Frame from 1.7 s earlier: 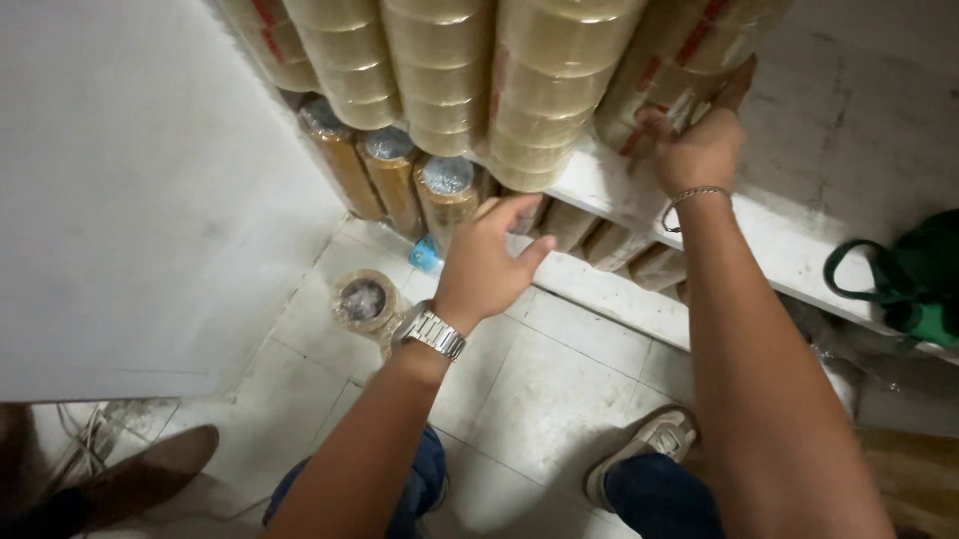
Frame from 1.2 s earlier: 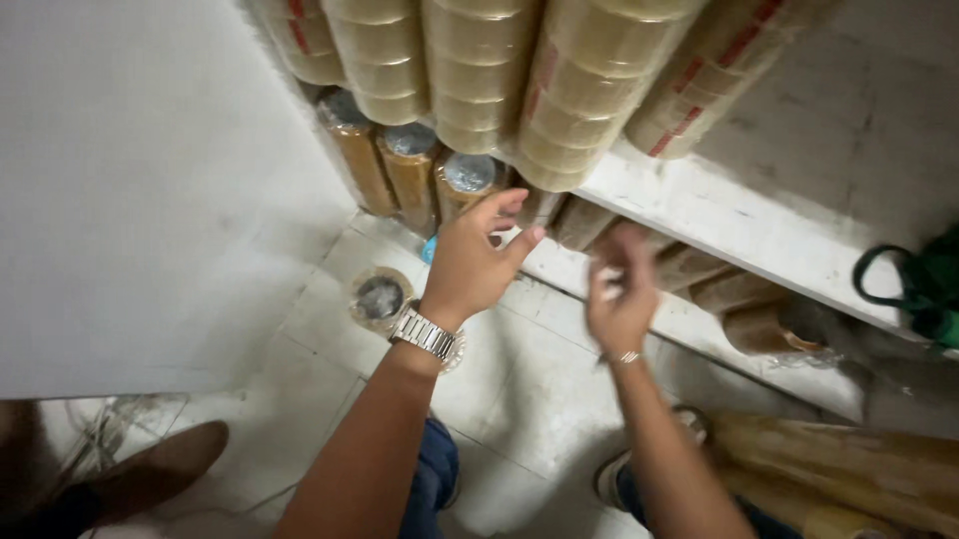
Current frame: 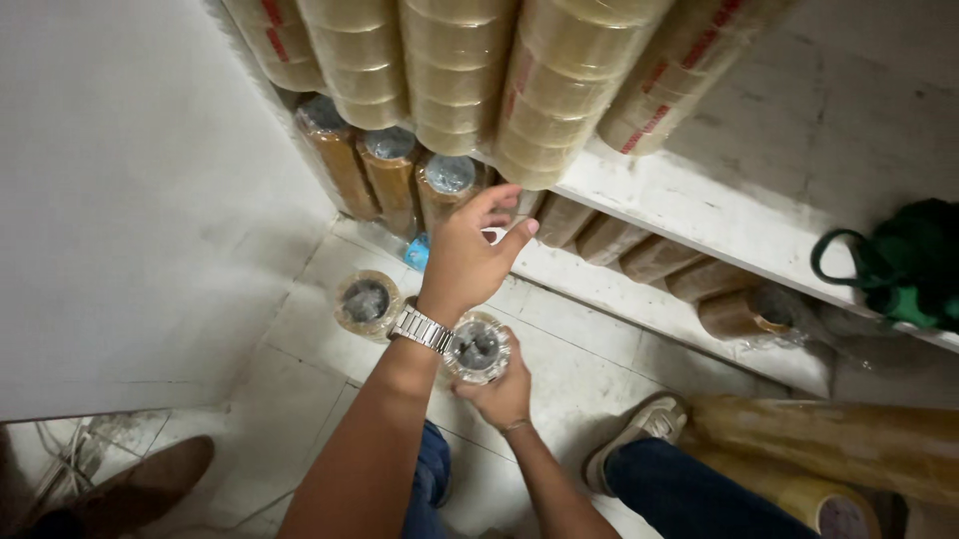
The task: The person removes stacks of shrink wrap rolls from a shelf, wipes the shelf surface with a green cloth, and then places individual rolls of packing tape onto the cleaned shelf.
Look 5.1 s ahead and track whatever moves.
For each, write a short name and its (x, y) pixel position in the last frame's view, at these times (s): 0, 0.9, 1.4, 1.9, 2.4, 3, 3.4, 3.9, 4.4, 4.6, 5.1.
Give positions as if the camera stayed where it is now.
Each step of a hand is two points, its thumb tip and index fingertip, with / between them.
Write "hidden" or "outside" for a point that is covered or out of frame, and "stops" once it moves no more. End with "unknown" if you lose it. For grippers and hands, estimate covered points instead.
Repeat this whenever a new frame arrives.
wrapped clear tape stack with red print: (477, 349) (678, 207) (723, 152) (710, 101) (707, 92) (698, 93) (695, 87) (683, 89) (704, 82) (700, 85) (688, 77)
wrapped clear tape stack: (370, 305) (370, 305) (370, 305) (370, 305) (370, 305) (370, 305) (370, 305) (370, 305) (421, 310) (455, 319) (669, 368)
left hand: (534, 224)/(518, 188) (554, 224)/(564, 237) (596, 215)/(600, 205) (597, 214)/(577, 190) (643, 243)/(599, 178) (660, 248)/(598, 177) (607, 221)/(582, 180) (408, 326)/(381, 251) (426, 338)/(416, 270) (461, 344)/(454, 267) (655, 369)/(658, 267)
right hand: (447, 382)/(497, 321) (660, 273)/(799, 157) (707, 180)/(880, 69) (708, 80)/(837, 30) (638, 161)/(756, 130) (628, 155)/(777, 93) (628, 149)/(755, 98) (623, 140)/(749, 87) (624, 149)/(741, 102) (626, 150)/(739, 101) (606, 407)/(674, 275)

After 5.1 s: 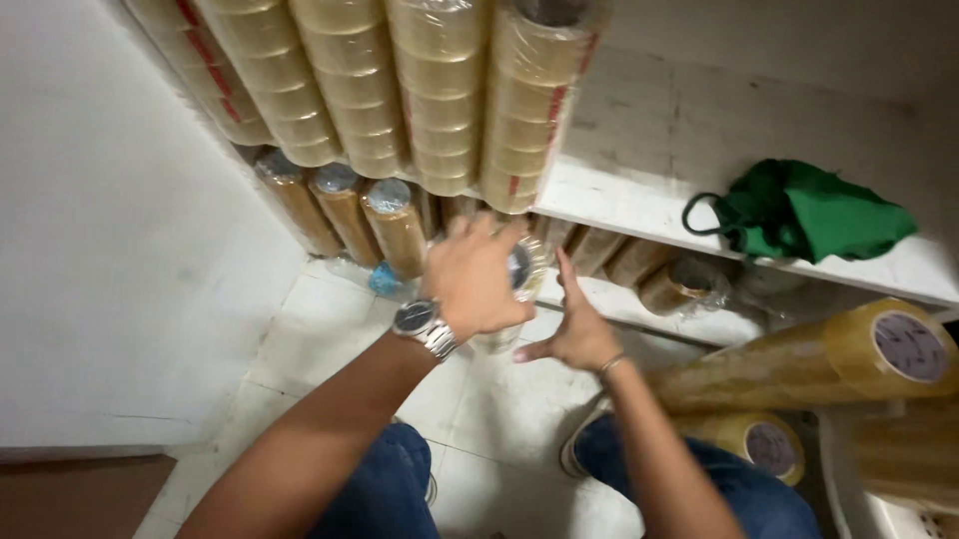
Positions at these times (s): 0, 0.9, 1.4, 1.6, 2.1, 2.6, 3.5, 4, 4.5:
wrapped clear tape stack: (512, 284) (689, 115) (669, 109) (665, 86) (657, 32) (638, 57) (633, 42) (627, 39) (620, 59)
left hand: (534, 307)/(525, 230) (638, 200)/(634, 126) (649, 275)/(598, 192) (640, 249)/(592, 173) (629, 192)/(592, 134) (620, 181)/(596, 136) (612, 160)/(606, 109) (641, 115)/(613, 66) (646, 140)/(612, 95)
right hand: (517, 356)/(558, 244) (609, 178)/(692, 141) (609, 190)/(687, 139) (598, 170)/(679, 123) (599, 115)/(668, 90) (603, 89)/(678, 50) (615, 106)/(642, 94) (621, 113)/(632, 79) (604, 113)/(615, 77)

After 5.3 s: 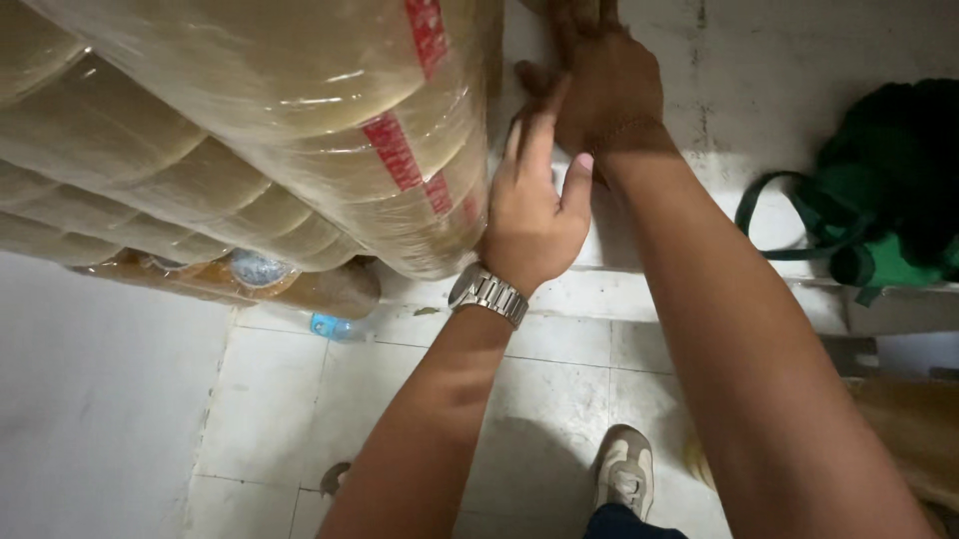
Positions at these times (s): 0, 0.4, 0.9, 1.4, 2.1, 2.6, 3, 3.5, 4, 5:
wrapped clear tape stack: (562, 9) outside outside outside outside stops
green cloth: (892, 187) (892, 187) (892, 187) (892, 187) (892, 187) (892, 187) (879, 105) (631, 91) (632, 137) (697, 159)
left hand: (580, 158)/(561, 79) (582, 165)/(565, 83) (576, 169)/(564, 86) (577, 170)/(563, 85) (563, 164)/(564, 85) (578, 167)/(583, 95) (645, 347)/(657, 312) (599, 260)/(594, 187) (713, 185)/(543, 153) (876, 199)/(728, 63)
right hand: (519, 68)/(544, 6) (505, 69)/outside (501, 55)/outside (516, 46)/outside (669, 48)/outside (868, 177)/outside (759, 107)/(880, 50) (552, 158)/(591, 96) (654, 180)/(657, 103) (730, 204)/(698, 200)

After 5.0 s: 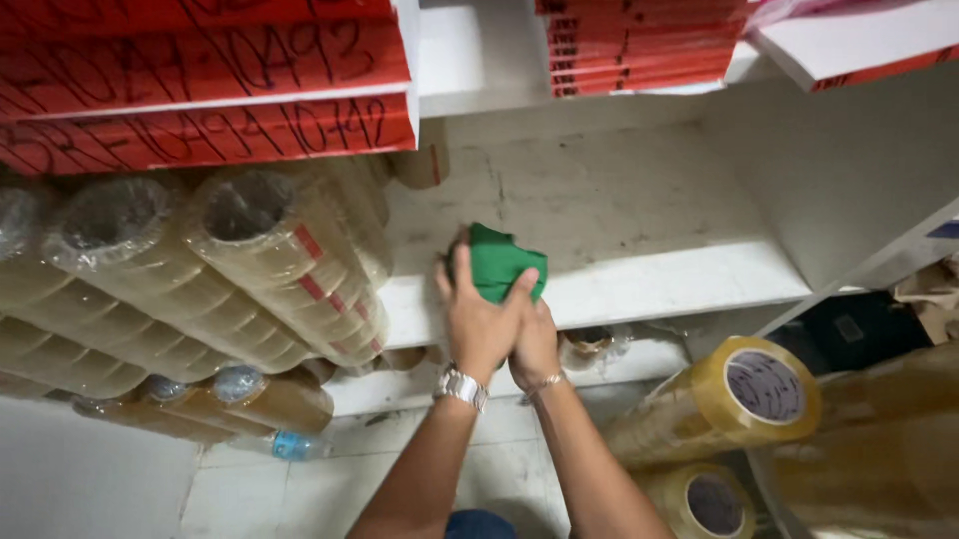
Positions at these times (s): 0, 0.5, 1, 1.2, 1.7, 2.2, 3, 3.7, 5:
green cloth: (502, 266) (452, 280) (437, 258) (431, 230) (447, 227) (468, 265) (487, 179) (549, 228) (527, 179)
left hand: (529, 272)/(459, 227) (468, 270)/(426, 230) (482, 275)/(461, 231) (468, 246)/(454, 209) (470, 247)/(467, 217) (494, 294)/(492, 258) (516, 191)/(508, 162) (570, 254)/(579, 222) (552, 201)/(552, 171)
right hand: (519, 288)/(507, 288) (492, 301)/(525, 268) (549, 313)/(562, 281) (546, 327)/(547, 291) (604, 462)/(604, 409) (546, 328)/(560, 279) (562, 261)/(599, 238) (570, 268)/(611, 238) (590, 260)/(615, 246)

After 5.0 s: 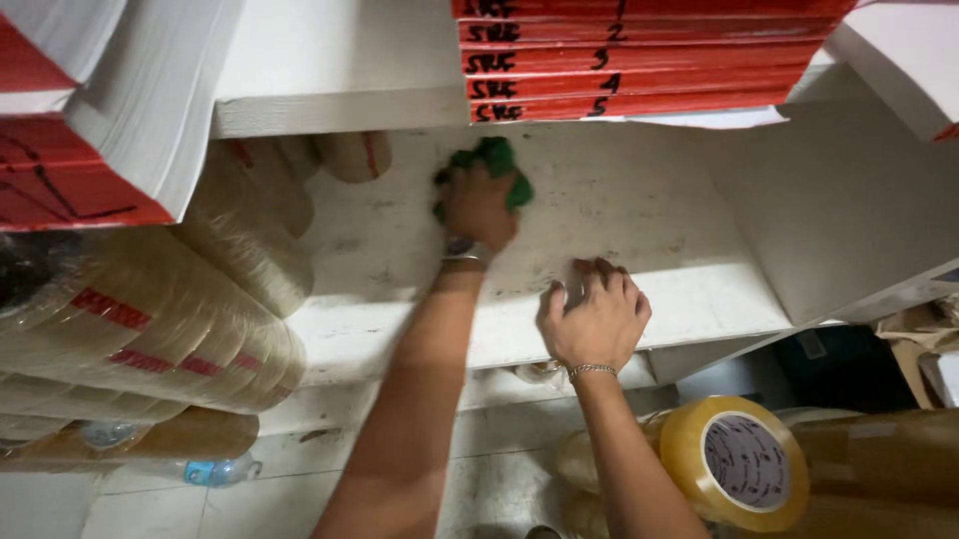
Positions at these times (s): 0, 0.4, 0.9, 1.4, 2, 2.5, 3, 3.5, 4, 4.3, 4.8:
green cloth: (485, 177) (534, 223) (440, 263) (423, 213) (600, 190) (582, 242) (606, 201) (626, 168) (686, 227) (667, 297) (480, 450)
left hand: (511, 211)/(513, 176) (558, 263)/(570, 222) (464, 311)/(473, 272) (444, 249)/(440, 207) (608, 205)/(605, 167) (592, 287)/(591, 248) (512, 167)/(505, 139) (641, 189)/(658, 148) (690, 253)/(708, 229) (649, 327)/(678, 304) (484, 405)/(519, 373)
right hand: (551, 290)/(581, 272) (567, 293)/(589, 274) (620, 282)/(628, 270) (673, 324)/(688, 284) (672, 324)/(695, 274) (669, 322)/(695, 271) (675, 321)/(699, 272) (677, 318)/(703, 269) (691, 318)/(713, 288) (772, 307)/(768, 314) (726, 309)/(728, 285)

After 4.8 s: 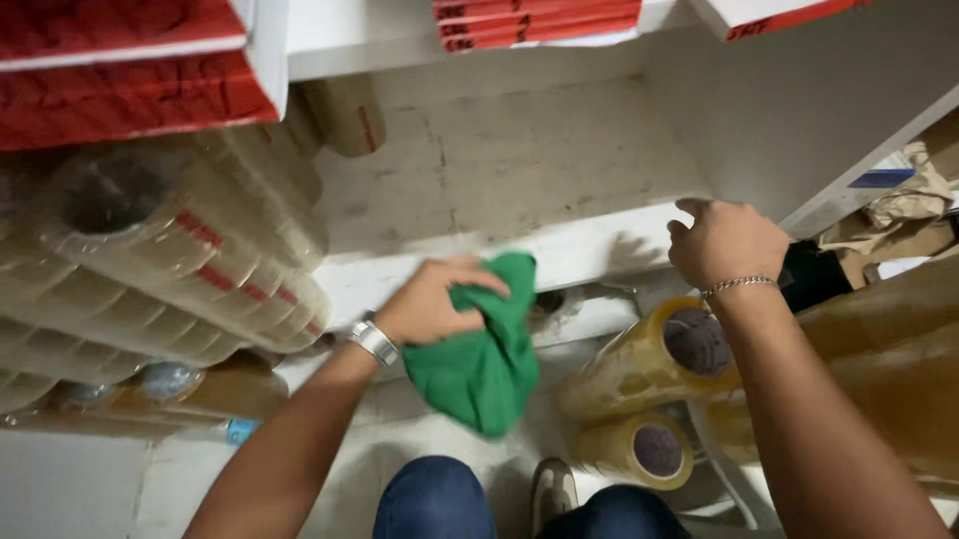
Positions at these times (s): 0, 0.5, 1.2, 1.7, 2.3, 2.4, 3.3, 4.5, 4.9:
green cloth: (479, 352) (365, 169) (442, 231) (418, 222) (527, 175) (484, 172) (542, 194) (576, 193) (465, 200)
left hand: (481, 317)/(507, 289) (422, 211)/(427, 208) (437, 238)/(432, 243) (377, 281)/(372, 266) (413, 314)/(395, 289) (415, 312)/(396, 288) (415, 315)/(395, 289) (413, 276)/(401, 259) (412, 279)/(401, 258)
right hand: (677, 227)/(679, 209) (581, 270)/(579, 241) (418, 254)/(435, 207) (409, 267)/(393, 252) (490, 185)/(535, 147) (451, 190)/(464, 170) (505, 218)/(526, 181) (536, 202)/(568, 175) (439, 221)/(445, 187)

